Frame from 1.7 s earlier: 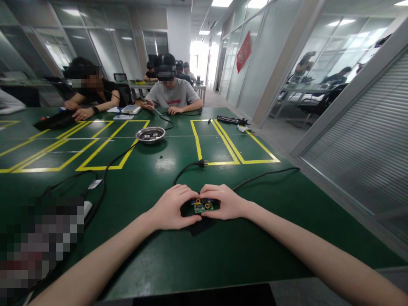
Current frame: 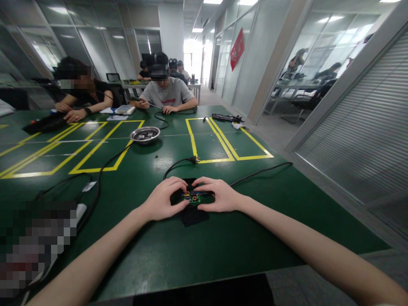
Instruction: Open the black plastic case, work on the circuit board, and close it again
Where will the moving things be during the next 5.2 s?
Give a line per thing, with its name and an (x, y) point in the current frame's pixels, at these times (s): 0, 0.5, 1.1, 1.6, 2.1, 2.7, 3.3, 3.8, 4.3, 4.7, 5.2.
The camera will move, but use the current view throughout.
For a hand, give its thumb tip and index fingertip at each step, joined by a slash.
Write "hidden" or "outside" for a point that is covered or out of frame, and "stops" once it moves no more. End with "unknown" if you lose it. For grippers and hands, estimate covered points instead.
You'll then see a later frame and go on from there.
green circuit board with power cord: (193, 199) (191, 196) (189, 191) (194, 208) (191, 197) (191, 197) (192, 196) (192, 200) (194, 203) hidden hidden
black plastic case lid: (190, 182) (188, 181) (188, 181) (188, 181) (188, 181) (188, 181) (188, 181) (190, 186) (190, 196) (194, 196) (195, 195)
black plastic case base: (194, 217) (194, 217) (194, 217) (194, 217) (192, 201) (192, 202) (193, 201) (194, 204) (194, 206) (195, 203) (195, 203)
left hand: (187, 202)/(186, 195) (181, 195)/(181, 195) (179, 191)/(178, 192) (180, 211)/(181, 208) (179, 197)/(174, 202) (181, 205)/(175, 201) (191, 204)/(179, 198) (189, 208)/(191, 179) (187, 208)/(186, 195) stops
right hand: (197, 209)/(192, 196) (198, 204)/(193, 193) (206, 185)/(207, 188) (209, 202)/(213, 205) (203, 191)/(204, 197) (201, 191)/(202, 196) (202, 189)/(202, 192) (202, 189)/(193, 180) (205, 199)/(200, 195) (202, 205)/(196, 195) (202, 206)/(196, 194)

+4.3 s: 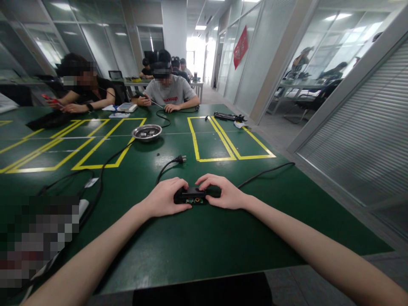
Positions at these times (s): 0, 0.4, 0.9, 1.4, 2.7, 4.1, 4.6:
black plastic case lid: (191, 194) (195, 194) (196, 193) (197, 195) (197, 189) (232, 149) (244, 151)
black plastic case base: (194, 204) (196, 201) (196, 201) (197, 201) (197, 195) (231, 153) (243, 155)
left hand: (188, 206)/(187, 193) (188, 205)/(189, 195) (189, 204)/(189, 194) (188, 201)/(193, 194) (193, 197)/(187, 191) (191, 194)/(196, 184) (190, 197)/(195, 193)
right hand: (206, 197)/(201, 193) (203, 204)/(197, 194) (202, 204)/(197, 192) (200, 205)/(194, 191) (202, 197)/(193, 184) (228, 153)/(228, 142) (241, 154)/(241, 147)

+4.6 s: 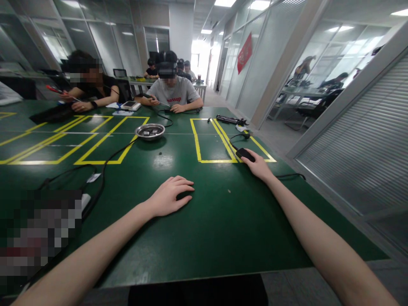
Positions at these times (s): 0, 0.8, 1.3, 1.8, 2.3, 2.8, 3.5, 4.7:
green circuit board with power cord: hidden hidden (256, 157) (258, 159) (264, 156) (256, 160) (204, 194) (192, 195)
black plastic case lid: (245, 155) (258, 154) (260, 150) (261, 154) (262, 153) (252, 155) (197, 190) (192, 182)
black plastic case base: (244, 158) (257, 158) (256, 161) (258, 163) (257, 162) (249, 161) (198, 215) (198, 215)
left hand: (191, 197)/(195, 193) (191, 198)/(196, 194) (191, 198)/(196, 193) (191, 198)/(196, 194) (191, 198)/(196, 194) (191, 198)/(196, 194) (195, 215)/(197, 194) (191, 208)/(195, 187)
right hand: (242, 157)/(242, 150) (252, 157)/(260, 151) (264, 153)/(263, 153) (262, 156)/(266, 155) (258, 156)/(264, 150) (249, 163)/(251, 159) (203, 201)/(200, 192) (199, 192)/(200, 195)

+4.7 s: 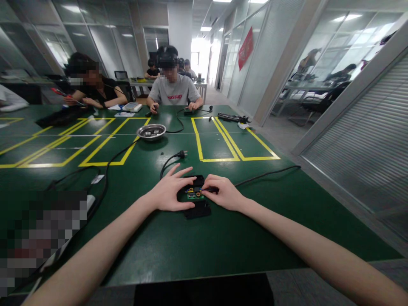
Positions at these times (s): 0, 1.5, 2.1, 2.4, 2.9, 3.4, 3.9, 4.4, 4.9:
black plastic case lid: (194, 181) (193, 180) (193, 180) (193, 180) (193, 180) (193, 180) (193, 180) (193, 184) (194, 191)
black plastic case base: (198, 211) (198, 211) (197, 201) stops
left hand: (193, 207)/(198, 186) (183, 201)/(183, 202) (185, 198)/(182, 200) (187, 204)/(181, 202) (191, 204)/(182, 202) (189, 201)/(181, 198) (189, 199)/(189, 179) (191, 206)/(196, 175) (191, 206)/(186, 193)
right hand: (202, 192)/(202, 194) (207, 198)/(207, 197) (213, 197)/(210, 199) (210, 201)/(210, 200) (204, 204)/(209, 200) (199, 200)/(205, 198) (202, 184)/(202, 177) (206, 186)/(198, 178) (206, 193)/(201, 191)

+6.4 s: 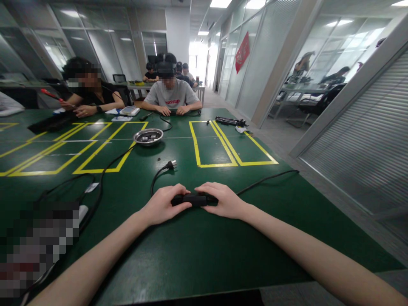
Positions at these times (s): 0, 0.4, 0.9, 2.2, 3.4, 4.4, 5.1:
black plastic case lid: (194, 199) (195, 199) (195, 201) (192, 200) (231, 154) (258, 153) (255, 151)
black plastic case base: (194, 205) (195, 204) (194, 206) (192, 206) (230, 158) (257, 157) (253, 162)
left hand: (190, 205)/(186, 198) (192, 207)/(195, 195) (193, 207)/(197, 196) (195, 207)/(192, 198) (191, 207)/(197, 192) stops
right hand: (202, 208)/(194, 196) (199, 208)/(194, 198) (198, 206)/(192, 198) (200, 209)/(195, 207) (233, 156)/(229, 148) (257, 154)/(258, 150) (258, 153)/(257, 156)

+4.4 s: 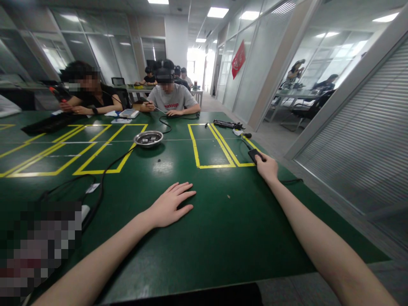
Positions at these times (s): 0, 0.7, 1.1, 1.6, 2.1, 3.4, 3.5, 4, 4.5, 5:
green circuit board with power cord: hidden (250, 160) (252, 161) (256, 158) (211, 193) (189, 202) stops
black plastic case lid: (255, 156) (252, 154) (253, 155) (252, 153) (202, 185) (193, 187) stops
black plastic case base: (254, 159) (250, 164) (251, 164) (250, 162) (206, 200) (191, 218) stops
right hand: (254, 156)/(254, 153) (255, 155)/(254, 158) (251, 158)/(260, 152) (251, 160)/(254, 155) (210, 201)/(201, 192) (198, 201)/(197, 200) stops

